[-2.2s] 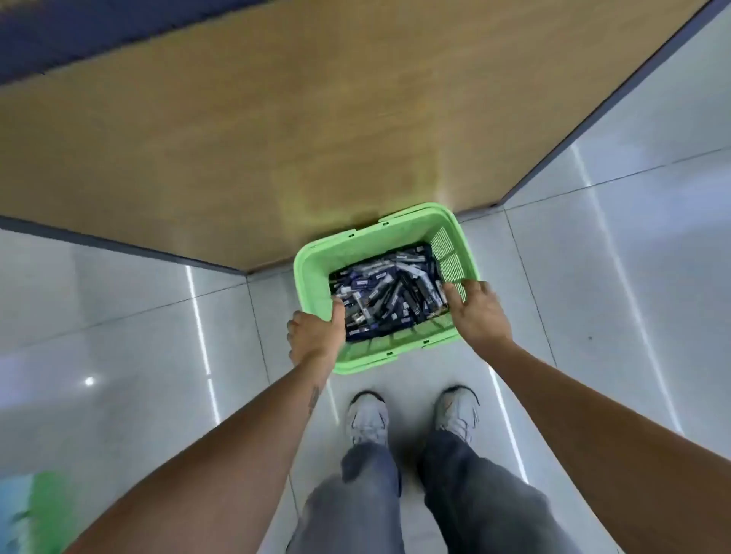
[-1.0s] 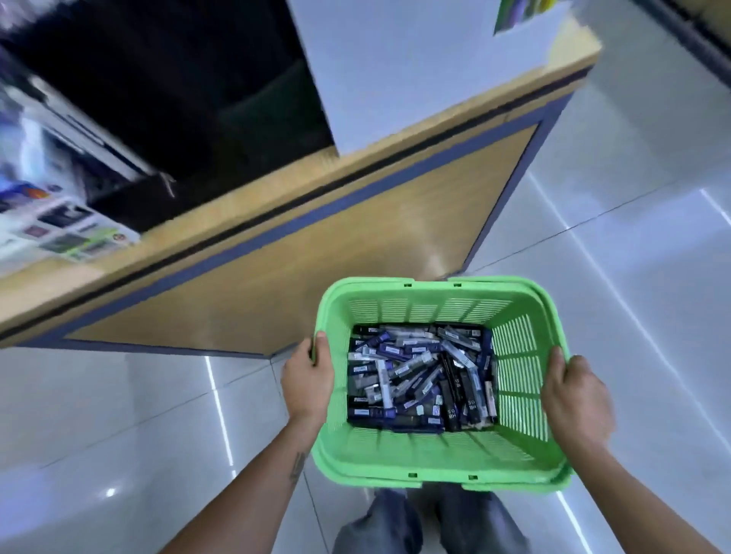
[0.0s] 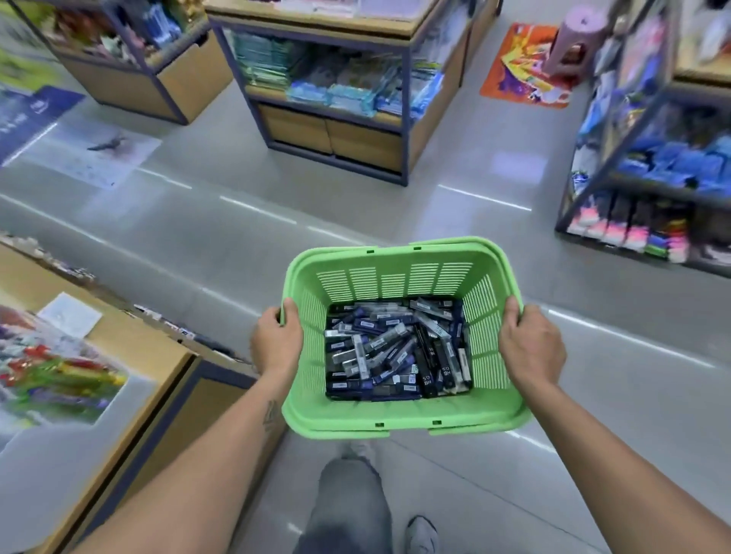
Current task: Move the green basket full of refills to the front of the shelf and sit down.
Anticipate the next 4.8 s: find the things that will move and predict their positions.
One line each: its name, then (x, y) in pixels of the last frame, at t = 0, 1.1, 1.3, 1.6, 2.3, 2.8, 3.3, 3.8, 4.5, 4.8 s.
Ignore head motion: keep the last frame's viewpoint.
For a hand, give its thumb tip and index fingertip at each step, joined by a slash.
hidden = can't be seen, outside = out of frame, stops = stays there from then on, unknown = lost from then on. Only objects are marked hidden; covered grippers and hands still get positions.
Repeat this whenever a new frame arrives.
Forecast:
green plastic basket: (404, 339) (527, 81) (534, 51) (544, 4) outside outside outside outside outside outside
left hand: (284, 298)/(291, 330) (472, 15)/(464, 32) outside/(478, 2) outside outside outside outside outside outside outside
right hand: (520, 298)/(520, 326) (627, 44)/(616, 75) (631, 9)/(621, 41) outside outside outside outside outside outside outside

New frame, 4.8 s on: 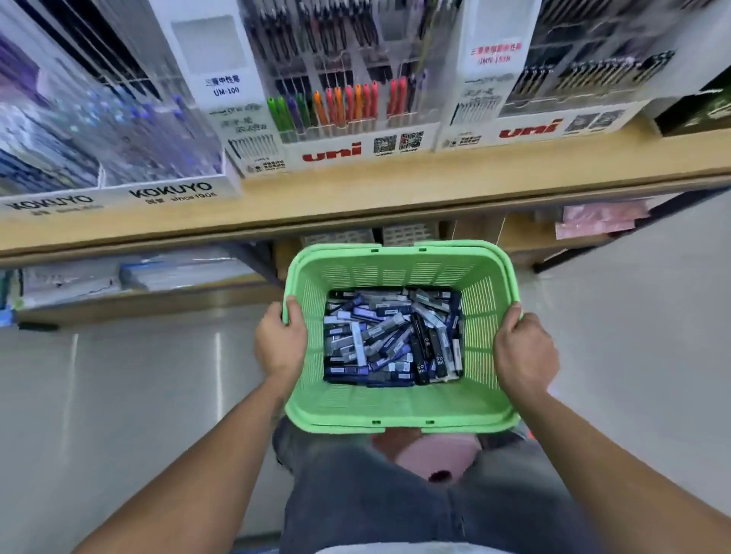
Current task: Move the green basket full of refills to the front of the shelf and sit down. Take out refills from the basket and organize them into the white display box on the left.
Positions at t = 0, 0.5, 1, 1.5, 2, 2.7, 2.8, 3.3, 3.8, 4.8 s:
green plastic basket: (401, 337) (439, 358) (417, 341) (409, 330) stops
left hand: (287, 298)/(291, 325) (343, 345)/(350, 366) (349, 328)/(351, 341) (350, 315)/(351, 326) (350, 315)/(350, 323) (352, 316)/(355, 329) (352, 316)/(358, 329) (364, 316)/(361, 302) (393, 330)/(385, 307) (399, 331)/(396, 319)
right hand: (522, 300)/(515, 331) (528, 318)/(527, 333) (483, 314)/(483, 330) (462, 307)/(466, 320) (463, 307)/(466, 317) (460, 306)/(459, 317) (461, 307)/(461, 317) (439, 313)/(439, 299) (408, 328)/(416, 300) (410, 325)/(412, 318)

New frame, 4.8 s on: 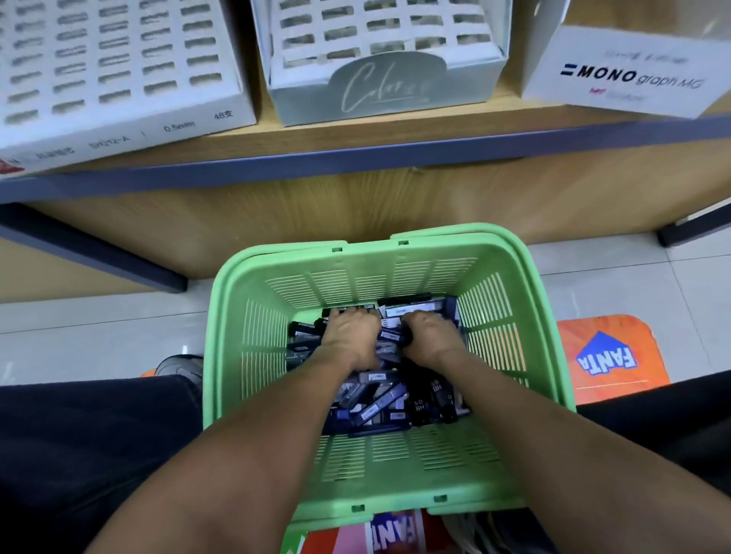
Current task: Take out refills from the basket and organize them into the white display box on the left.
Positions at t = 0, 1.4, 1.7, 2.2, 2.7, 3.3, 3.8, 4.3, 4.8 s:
bunch of black and silver refill cases: hidden (364, 328) (368, 345) (349, 278) (189, 87) outside outside outside outside
left hand: (377, 361)/(370, 333) (386, 354)/(383, 336) (396, 370)/(389, 361) (380, 328)/(383, 304) (250, 143)/(277, 135) outside outside outside outside
right hand: (401, 347)/(406, 332) (380, 323)/(369, 286) (400, 335)/(355, 296) (395, 261)/(375, 222) (277, 25)/outside outside outside outside outside

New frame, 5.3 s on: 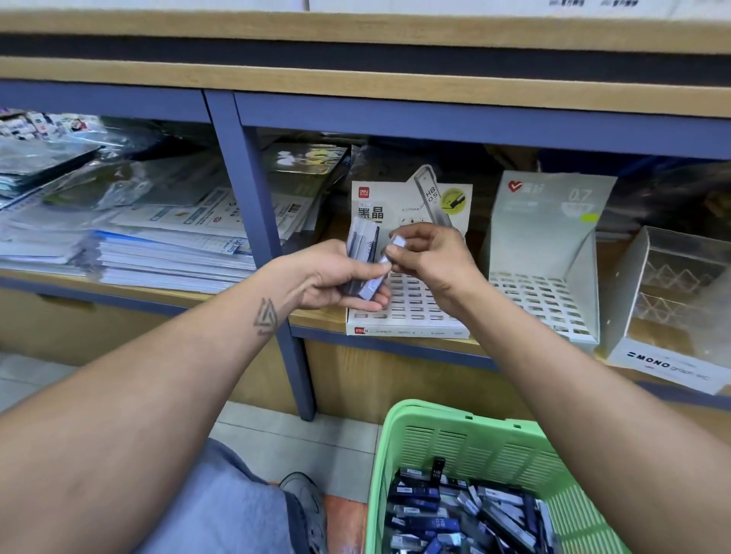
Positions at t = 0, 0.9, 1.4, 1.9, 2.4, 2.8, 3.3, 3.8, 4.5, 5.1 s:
bunch of black and silver refill cases: (364, 256) (350, 245) (352, 247) (352, 248) (351, 251) (332, 239) (345, 241) (344, 241) (365, 254) (352, 242)
silver refill case: (382, 268) (393, 262) (385, 250) (378, 253) stops
black refill case: hidden hidden hidden hidden (354, 266) (366, 259) (361, 249) (358, 257) stops
silver refill case: hidden hidden hidden hidden hidden hidden hidden hidden (377, 248) (393, 259)
left hand: (390, 273)/(388, 282) (363, 276)/(356, 272) (352, 276)/(344, 268) (351, 277)/(343, 269) (367, 284)/(363, 285) (352, 274)/(349, 273) (351, 277)/(341, 265) (349, 277)/(342, 267) (396, 260)/(396, 275) (363, 273)/(363, 279)
right hand: (390, 252)/(392, 239) (406, 247)/(409, 232) (394, 238)/(389, 234) (390, 239)/(379, 231) (373, 243)/(368, 229) (390, 249)/(385, 236) (378, 235)/(374, 229) (370, 239)/(363, 236) (387, 241)/(386, 236) (410, 240)/(411, 233)

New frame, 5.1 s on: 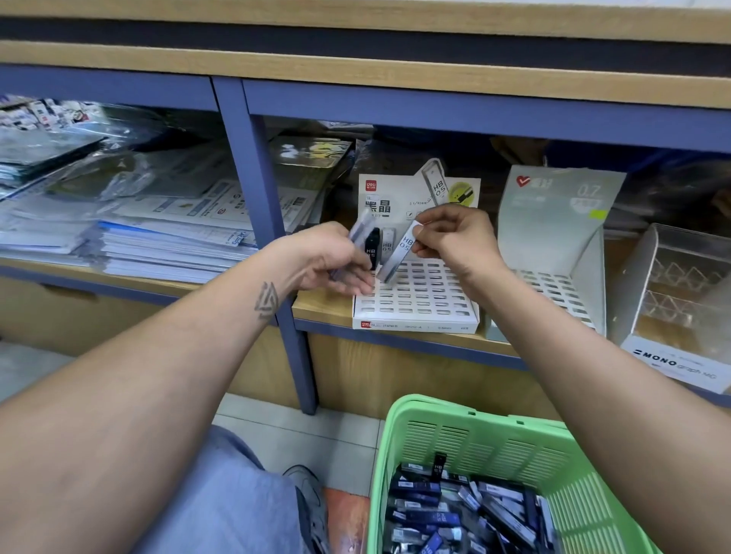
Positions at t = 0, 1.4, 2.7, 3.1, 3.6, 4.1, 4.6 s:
bunch of black and silver refill cases: (358, 235) (354, 238) (368, 249) hidden hidden hidden hidden
silver refill case: (399, 252) (388, 249) hidden (388, 241) hidden hidden hidden
silver refill case: hidden hidden (382, 259) (394, 250) (385, 256) stops
silver refill case: hidden hidden hidden (346, 226) (358, 243) (354, 237) (381, 246)
left hand: (368, 266)/(368, 273) (362, 270)/(348, 253) (375, 271)/(385, 274) (345, 248)/(341, 241) (363, 277)/(349, 260) (358, 266)/(349, 253) (375, 280)/(376, 277)
right hand: (416, 233)/(417, 227) (396, 233)/(390, 232) (401, 243)/(404, 235) (409, 230)/(407, 225) (393, 242)/(391, 240) (405, 237)/(391, 221) (399, 232)/(400, 223)

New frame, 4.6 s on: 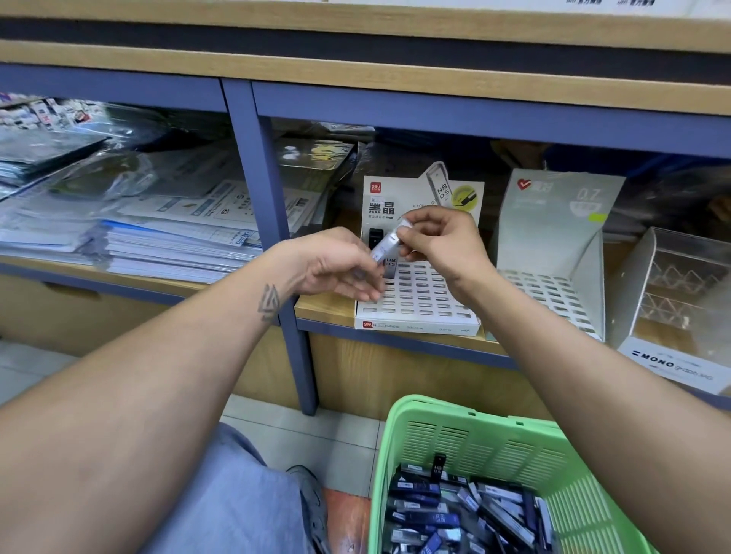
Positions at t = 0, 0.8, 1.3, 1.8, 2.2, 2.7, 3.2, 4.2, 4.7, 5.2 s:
silver refill case: (385, 247) (405, 262) (392, 261) (391, 260) (392, 261) (390, 264) (385, 267) (385, 267) hidden hidden
bunch of dark refill cases: hidden hidden hidden hidden hidden hidden hidden hidden (468, 523) (467, 502)
left hand: (378, 280)/(379, 278) (358, 289)/(365, 284) (359, 291)/(364, 284) (361, 292)/(365, 282) (362, 293)/(365, 282) (364, 296)/(365, 284) (443, 360)/(440, 353) outside/(422, 480) outside/(445, 500) (466, 511)/(459, 499)
right hand: (402, 234)/(403, 224) (398, 240)/(402, 231) (397, 237)/(391, 225) (395, 236)/(389, 227) (397, 240)/(390, 232) (400, 246)/(386, 235) (477, 356)/(459, 346) outside/(493, 495) (477, 547)/(488, 512) (467, 521)/(473, 508)

